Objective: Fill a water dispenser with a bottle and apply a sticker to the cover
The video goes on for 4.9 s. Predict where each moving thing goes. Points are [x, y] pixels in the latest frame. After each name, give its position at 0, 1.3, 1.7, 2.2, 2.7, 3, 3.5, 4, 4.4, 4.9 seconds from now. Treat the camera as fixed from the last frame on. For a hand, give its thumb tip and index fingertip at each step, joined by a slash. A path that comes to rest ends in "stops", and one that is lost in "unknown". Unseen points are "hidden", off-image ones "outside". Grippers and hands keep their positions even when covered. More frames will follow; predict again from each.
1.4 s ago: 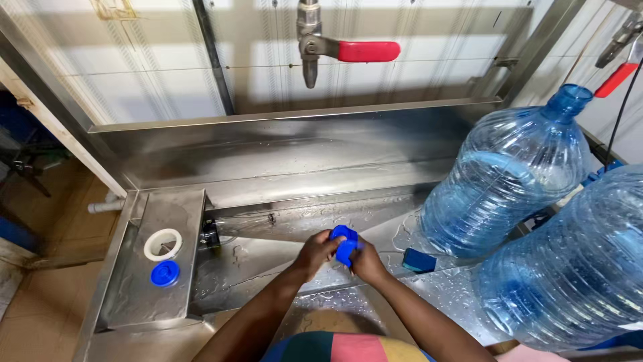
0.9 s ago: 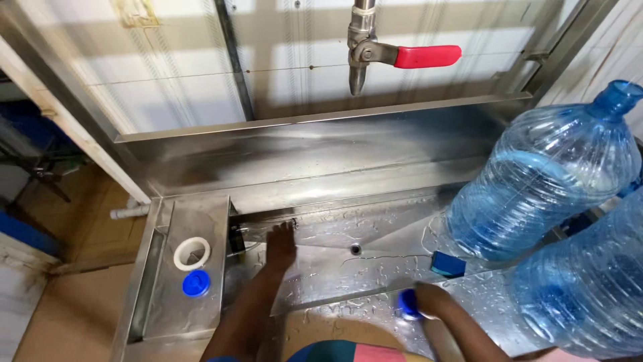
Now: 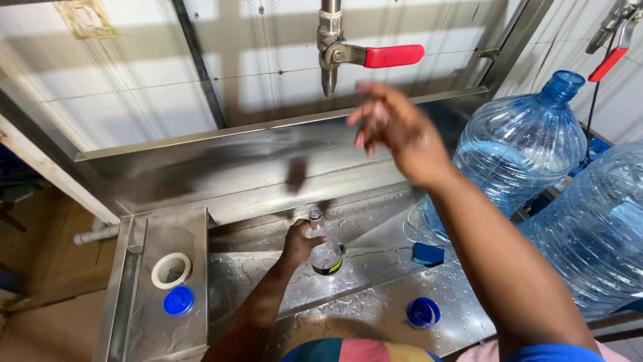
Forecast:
clear bottle with black and yellow label: [323, 248] [311, 258] [260, 234] [244, 211] [260, 250] [309, 258] [322, 249] stops
round blue plastic cap: [423, 312] [423, 312] [423, 312] [423, 312] [423, 312] [423, 312] [423, 312] [423, 312] [414, 294] [435, 227]
small clear plastic strip: hidden hidden [325, 215] [316, 231] [324, 216] [333, 220] [389, 247] hidden hidden hidden
left hand: [328, 241]/[318, 229] [333, 229]/[325, 228] [304, 225]/[300, 222] [274, 238]/[280, 228] [301, 229]/[294, 228] [324, 238]/[309, 226] [329, 237]/[316, 223] [320, 239]/[288, 217] [376, 256]/[371, 243] [411, 233]/[410, 230]
right hand: [379, 109]/[362, 85] [325, 219]/[321, 209] [322, 223]/[325, 208] [314, 234]/[312, 226] [324, 222]/[322, 210] [341, 224]/[339, 215] [385, 252]/[384, 243] [407, 269]/[408, 262] [410, 291]/[407, 285] [419, 236]/[415, 235]

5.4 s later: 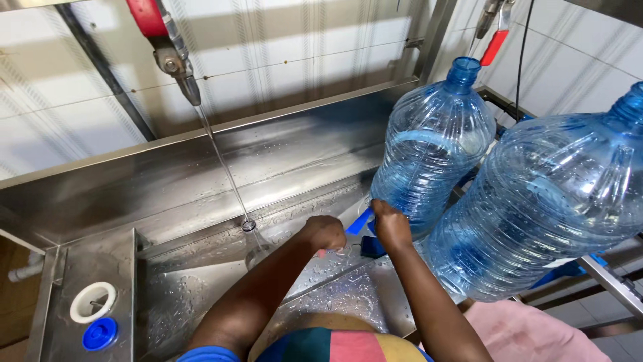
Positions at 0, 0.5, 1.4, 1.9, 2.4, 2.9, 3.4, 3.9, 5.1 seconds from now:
round blue plastic cap: [348, 231] [346, 237] [328, 221] [341, 215] [344, 221] [341, 227] [341, 232] [315, 254] [254, 296]
blue plastic seal ring: [360, 222] [373, 222] [376, 280] stops
left hand: [341, 249]/[334, 252] [337, 244]/[346, 229] [330, 215]/[333, 220] [342, 208]/[346, 211] [339, 220]/[345, 208] [342, 225]/[351, 213] [343, 232]/[337, 208] [326, 250]/[325, 241] [262, 295]/[259, 282]
right hand: [380, 210]/[374, 206] [386, 217]/[381, 212] [385, 264]/[385, 254] [338, 239]/[349, 235] [348, 230]/[349, 223] [342, 235]/[344, 233] [340, 236]/[341, 221] [320, 257]/[316, 234] [300, 296]/[298, 285]

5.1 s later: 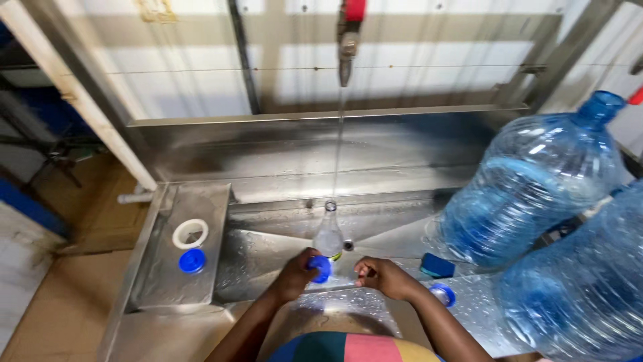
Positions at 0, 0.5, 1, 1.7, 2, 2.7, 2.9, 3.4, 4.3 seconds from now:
clear bottle with black and yellow label: [329, 235] [329, 235] [329, 235] [329, 235] [329, 235] [329, 235] [329, 235] [338, 235] [335, 196]
round blue plastic cap: [318, 268] [197, 247] [180, 268] hidden hidden [174, 269] stops
left hand: [322, 271]/[321, 260] [194, 241]/[189, 230] [175, 262]/[172, 258] [214, 261]/[195, 249] [209, 260]/[192, 240] [267, 225]/[257, 220] [315, 239]/[308, 236] [322, 233]/[319, 230] [316, 200]/[314, 197]
right hand: [355, 284]/[355, 274] [320, 284]/[319, 276] [313, 288]/[313, 280] [328, 275]/[327, 266] [347, 267]/[349, 261] [375, 261]/[371, 253] [367, 260]/[366, 246] [332, 269]/[354, 222] [320, 228]/[343, 194]

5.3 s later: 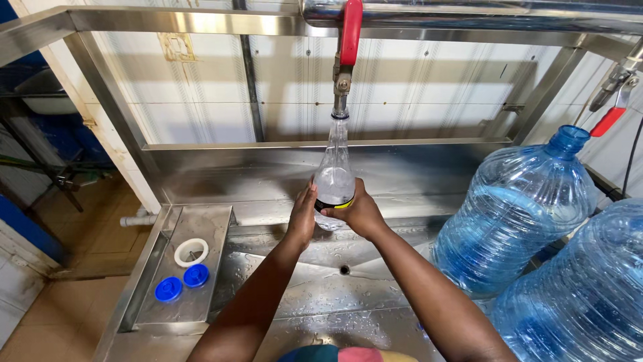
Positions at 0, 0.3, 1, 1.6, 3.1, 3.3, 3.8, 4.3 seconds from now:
clear bottle with black and yellow label: [335, 181] [329, 178] [327, 178] [321, 174] [327, 178] [329, 178] [333, 186] [333, 187]
left hand: [314, 185]/[313, 174] [297, 183]/[306, 180] [290, 196]/[314, 192] [288, 189]/[306, 181] [307, 206]/[319, 196] [307, 206]/[325, 196] [308, 210]/[333, 201] [309, 211]/[330, 204]
right hand: [322, 211]/[346, 183] [317, 205]/[346, 176] [331, 223]/[348, 187] [364, 229]/[366, 199] [485, 98]/[504, 59] [410, 104]/[371, 77] [371, 72]/[330, 41] [371, 76]/[330, 41]

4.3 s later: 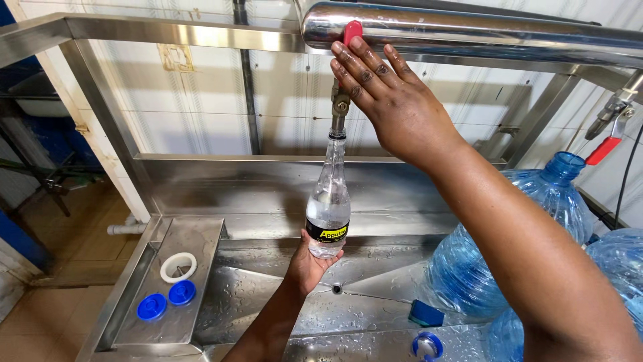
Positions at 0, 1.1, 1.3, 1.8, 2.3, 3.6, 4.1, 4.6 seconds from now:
clear bottle with black and yellow label: [329, 206] [315, 214] [324, 208] [320, 211] [389, 214] [496, 133] [499, 130] [502, 127]
red tap lever: [351, 45] [350, 45] [352, 45] [388, 88] [388, 111] stops
left hand: [303, 231]/[325, 223] [283, 235]/[304, 230] [294, 226]/[329, 226] [290, 226]/[315, 233] [350, 222]/[354, 225] [451, 142]/[437, 117] [456, 138]/[443, 112] [461, 132]/[447, 105]
right hand: [372, 100]/[331, 63] [371, 104]/[332, 64] [376, 103]/[334, 63] [391, 125]/[370, 86] [387, 212]/[412, 190] [540, 125]/[505, 135] [547, 124]/[510, 134] [547, 120]/[509, 129]

